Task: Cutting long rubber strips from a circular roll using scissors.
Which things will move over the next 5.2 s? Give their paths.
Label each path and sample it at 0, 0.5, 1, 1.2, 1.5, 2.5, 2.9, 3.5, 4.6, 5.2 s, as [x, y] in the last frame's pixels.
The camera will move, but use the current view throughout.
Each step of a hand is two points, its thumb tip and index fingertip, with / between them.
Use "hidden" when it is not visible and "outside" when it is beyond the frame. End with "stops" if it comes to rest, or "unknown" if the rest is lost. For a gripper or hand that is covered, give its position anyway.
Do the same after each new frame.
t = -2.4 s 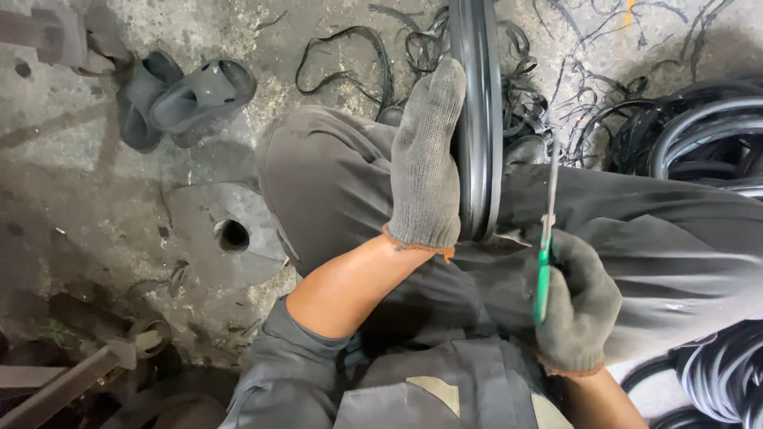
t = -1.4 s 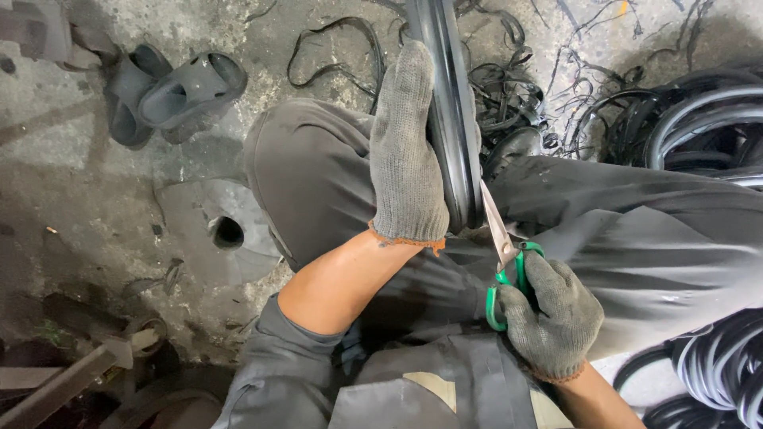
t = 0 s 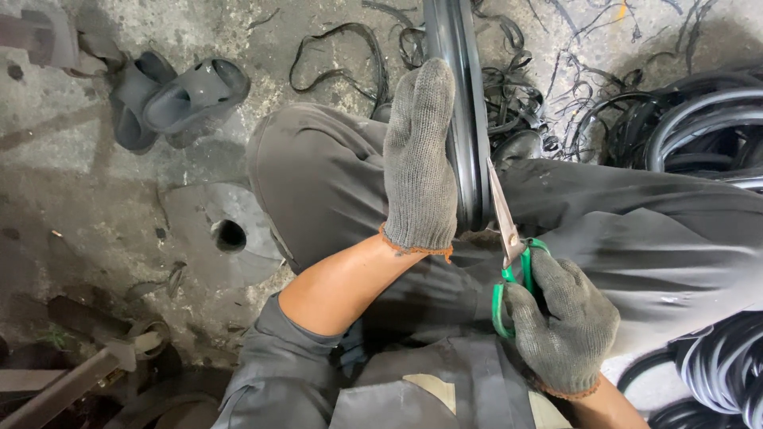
black rubber ring: [467, 113] [507, 111] [475, 116] [458, 112] [457, 112] [452, 112] [456, 112] [458, 111] [471, 110] [507, 112]
green-handled scissors: [513, 243] [539, 211] [521, 236] [513, 249] [507, 250] [505, 247] [506, 247] [505, 246] [512, 237] [572, 182]
left hand: [443, 125]/[446, 72] [480, 105]/[488, 113] [443, 86]/[463, 68] [418, 79]/[434, 52] [420, 75]/[442, 54] [417, 68]/[453, 56] [423, 74]/[440, 53] [435, 99]/[440, 64] [458, 102]/[458, 72] [474, 107]/[496, 102]
right hand: [511, 282]/[529, 249] [538, 249]/[546, 222] [518, 264]/[530, 238] [509, 281]/[527, 249] [504, 285]/[526, 254] [501, 280]/[528, 252] [501, 285]/[526, 257] [501, 282]/[526, 254] [508, 274]/[531, 246] [564, 218]/[567, 199]

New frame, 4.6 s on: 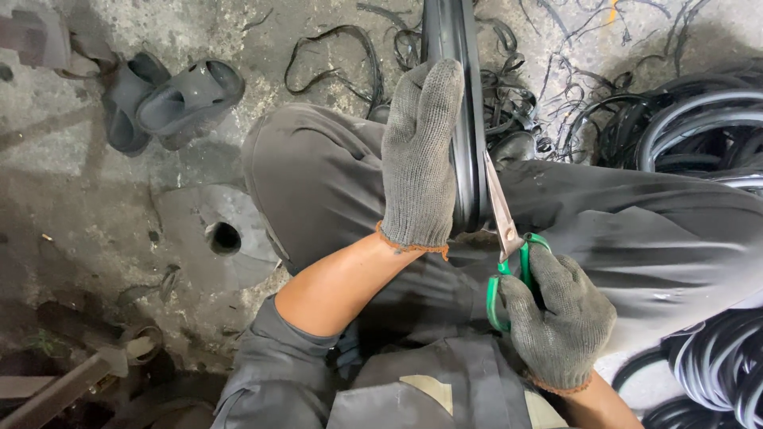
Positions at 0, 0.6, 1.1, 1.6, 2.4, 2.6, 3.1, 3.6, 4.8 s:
black rubber ring: [469, 113] [504, 115] [473, 113] [455, 114] [457, 115] [457, 115] [461, 116] [475, 116] [457, 116]
green-handled scissors: [509, 238] [568, 184] [522, 243] [504, 247] [503, 244] [502, 244] [506, 238] [514, 232] [501, 249]
left hand: [456, 105]/[456, 76] [472, 110]/[493, 105] [440, 80]/[460, 74] [417, 77]/[436, 57] [434, 115]/[435, 61] [432, 109]/[434, 68] [443, 115]/[442, 68] [458, 99]/[464, 83] [428, 96]/[437, 61]
right hand: [505, 276]/[528, 247] [560, 220]/[563, 201] [514, 276]/[534, 248] [501, 281]/[525, 253] [499, 279]/[525, 251] [499, 280]/[523, 252] [503, 275]/[525, 249] [509, 270]/[532, 243] [501, 284]/[520, 255]

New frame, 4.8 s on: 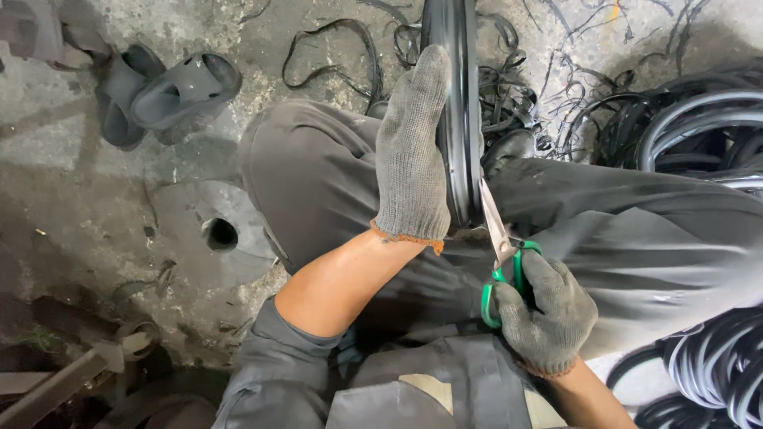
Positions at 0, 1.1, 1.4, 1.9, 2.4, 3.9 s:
black rubber ring: [461, 113] [459, 114] [460, 114] [458, 114] [458, 113] [490, 115]
green-handled scissors: [503, 249] [502, 243] [502, 240] [501, 236] [501, 233] [558, 189]
left hand: [432, 92]/[442, 56] [435, 110]/[439, 58] [436, 109]/[440, 58] [435, 93]/[444, 62] [440, 92]/[443, 63] [460, 84]/[479, 70]
right hand: [502, 284]/[522, 255] [495, 280]/[522, 254] [497, 279]/[523, 253] [496, 279]/[525, 252] [496, 277]/[524, 251] [565, 219]/[546, 207]

